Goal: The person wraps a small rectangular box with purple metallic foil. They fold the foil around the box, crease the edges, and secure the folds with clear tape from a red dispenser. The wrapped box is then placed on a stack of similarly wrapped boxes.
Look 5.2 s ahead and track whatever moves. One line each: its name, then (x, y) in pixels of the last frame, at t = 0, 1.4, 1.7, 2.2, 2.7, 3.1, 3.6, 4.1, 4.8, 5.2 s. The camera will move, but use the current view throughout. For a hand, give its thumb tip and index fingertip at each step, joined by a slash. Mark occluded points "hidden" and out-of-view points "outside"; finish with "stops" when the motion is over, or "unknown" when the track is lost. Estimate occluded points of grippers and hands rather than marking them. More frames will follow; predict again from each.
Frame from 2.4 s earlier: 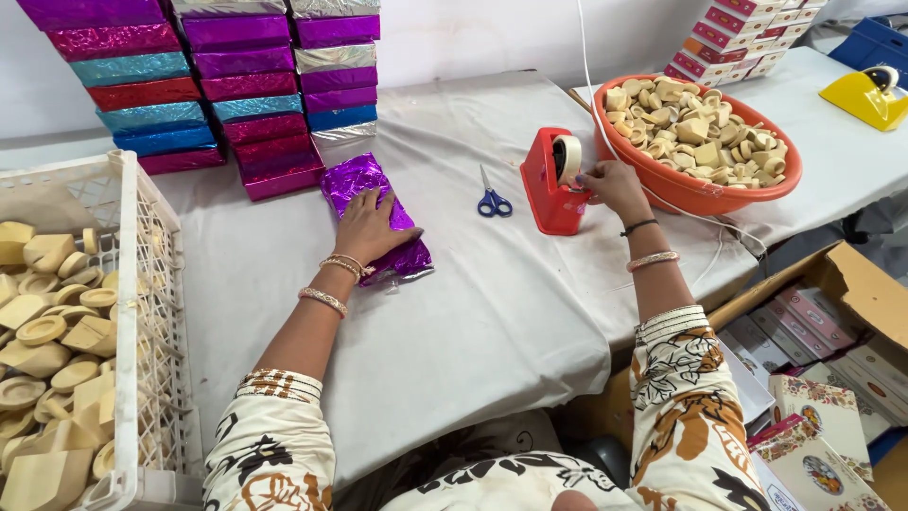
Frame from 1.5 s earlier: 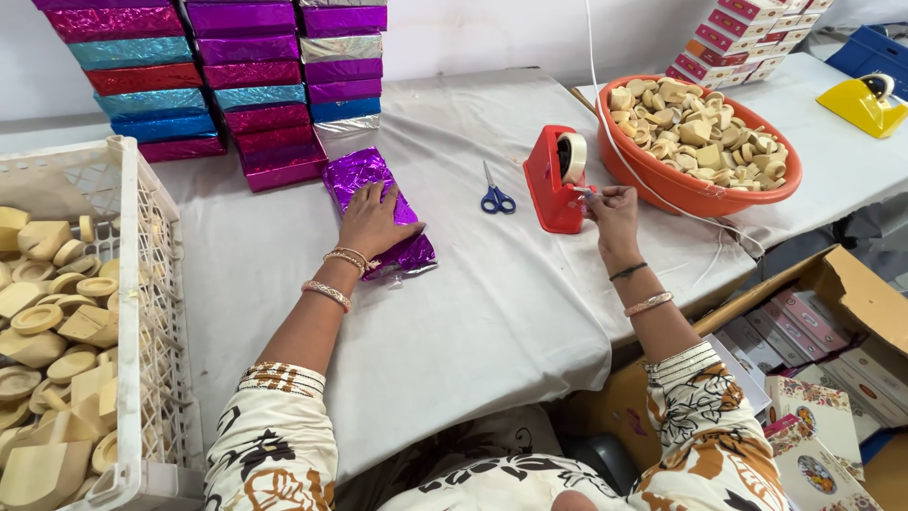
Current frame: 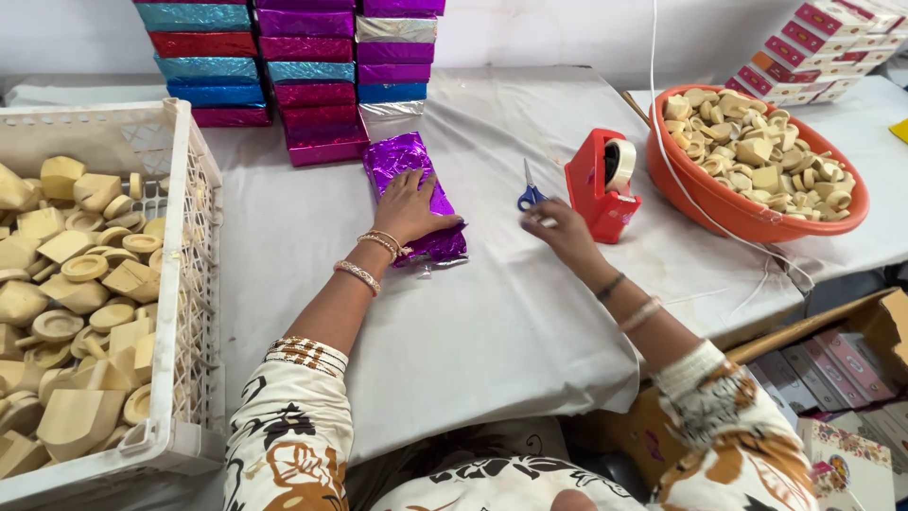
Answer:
strip of clear tape: (531, 217) (441, 188) (440, 189) (435, 187) hidden hidden hidden hidden hidden hidden
left hand: (459, 221)/(430, 175) (459, 224)/(432, 174) (460, 224)/(431, 175) (459, 224)/(430, 173) (390, 175)/(362, 158) (397, 182)/(355, 167) (402, 148)/(369, 119) (414, 153)/(383, 114) (420, 163)/(392, 112) (419, 161)/(397, 117)
right hand: (526, 223)/(527, 219) (445, 191)/(440, 184) (445, 191)/(445, 187) (438, 185)/(443, 185) (426, 167)/(438, 180) (423, 169)/(431, 170) (430, 154)/(441, 119) (447, 159)/(453, 113) (457, 150)/(455, 142) (451, 157)/(457, 143)

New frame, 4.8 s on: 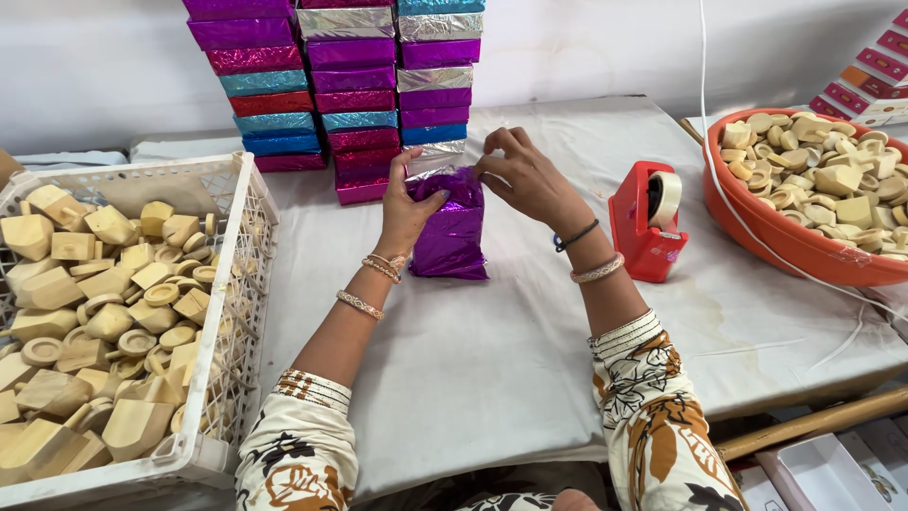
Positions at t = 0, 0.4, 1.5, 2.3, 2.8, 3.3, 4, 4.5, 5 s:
left hand: (450, 194)/(424, 149) (450, 192)/(428, 154) (425, 179)/(405, 153) (442, 191)/(413, 151) (443, 190)/(424, 157) (455, 195)/(434, 162) (453, 188)/(436, 171) stops
right hand: (480, 182)/(478, 174) (476, 189)/(482, 175) (468, 201)/(477, 162) (465, 199)/(477, 161) (469, 193)/(475, 163) (471, 191)/(476, 161) (459, 189)/(458, 167) (478, 155)/(493, 140) (466, 184)/(478, 164)

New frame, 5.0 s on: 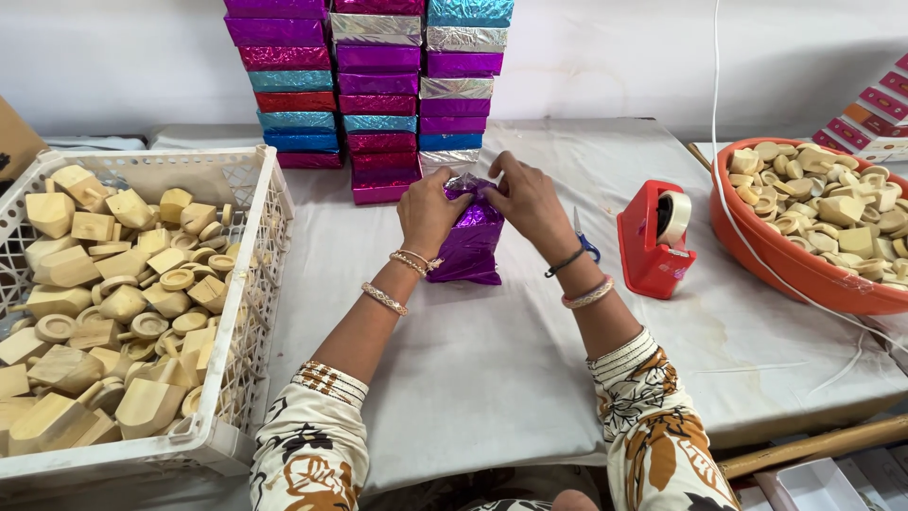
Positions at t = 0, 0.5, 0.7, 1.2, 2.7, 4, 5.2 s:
left hand: (471, 197)/(454, 177) (474, 200)/(457, 183) (477, 202)/(456, 184) (462, 195)/(456, 186) (448, 209)/(439, 171) (437, 203)/(428, 202) (448, 219)/(461, 214)
right hand: (484, 193)/(497, 174) (485, 208)/(496, 177) (486, 210)/(493, 179) (483, 206)/(481, 183) (487, 216)/(455, 206) (484, 212)/(449, 199) (487, 199)/(468, 177)

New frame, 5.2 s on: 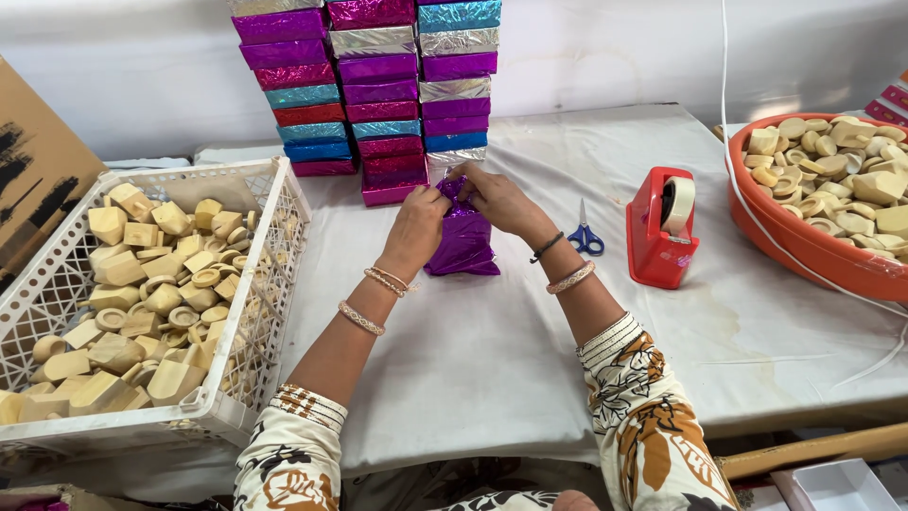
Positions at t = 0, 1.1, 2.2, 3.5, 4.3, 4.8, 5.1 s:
left hand: (436, 215)/(449, 209) (486, 245)/(461, 216) (484, 244)/(458, 208) (432, 195)/(422, 176) (425, 188)/(431, 186) (438, 198)/(431, 187) (437, 203)/(438, 197)
right hand: (475, 194)/(454, 174) (472, 181)/(467, 175) (475, 168)/(473, 159) (459, 187)/(454, 171) (461, 188)/(456, 184) (454, 196)/(456, 178) (458, 200)/(456, 194)

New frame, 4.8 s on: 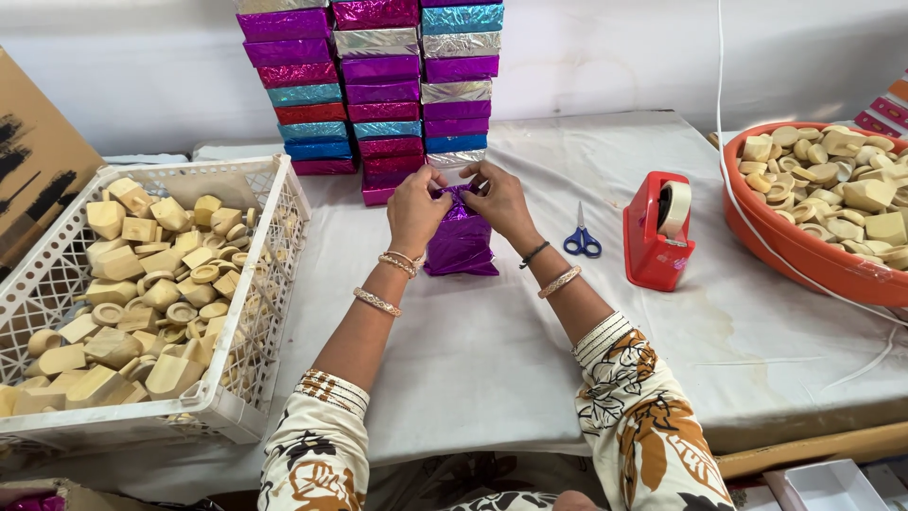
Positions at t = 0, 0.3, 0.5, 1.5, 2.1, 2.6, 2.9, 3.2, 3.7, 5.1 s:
purple foil-wrapped box: (458, 229) (459, 231) (458, 232) (455, 233) (456, 230) (463, 214) (461, 212) (456, 210) (454, 208) (449, 202)
left hand: (447, 196)/(440, 185) (446, 201)/(447, 195) (447, 205)/(449, 199) (436, 212)/(437, 216) (447, 225)/(461, 197) (462, 208)/(469, 179) (464, 201)/(464, 182) (459, 196)/(460, 179) (455, 193)/(457, 177) (450, 189)/(450, 174)
right hand: (463, 194)/(465, 177) (467, 199)/(465, 193) (468, 202)/(469, 198) (470, 220)/(464, 205) (481, 224)/(469, 201) (485, 198)/(481, 184) (484, 197)/(479, 185) (485, 194)/(477, 180) (669, 183)/(675, 185) (686, 202)/(688, 210)

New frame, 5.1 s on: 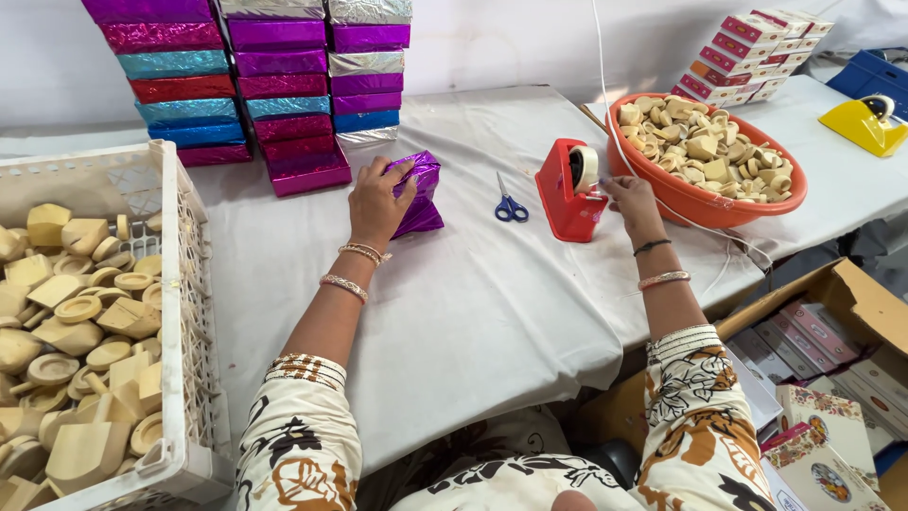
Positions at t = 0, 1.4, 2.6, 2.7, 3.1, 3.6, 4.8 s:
strip of clear tape: (599, 182) (590, 219) (419, 159) (419, 159) (425, 161) hidden hidden
right hand: (602, 180)/(603, 187) (589, 219)/(591, 221) (420, 157)/(426, 157) (420, 159)/(426, 157) (422, 162)/(428, 146) (428, 156)/(433, 148) (597, 178)/(603, 193)

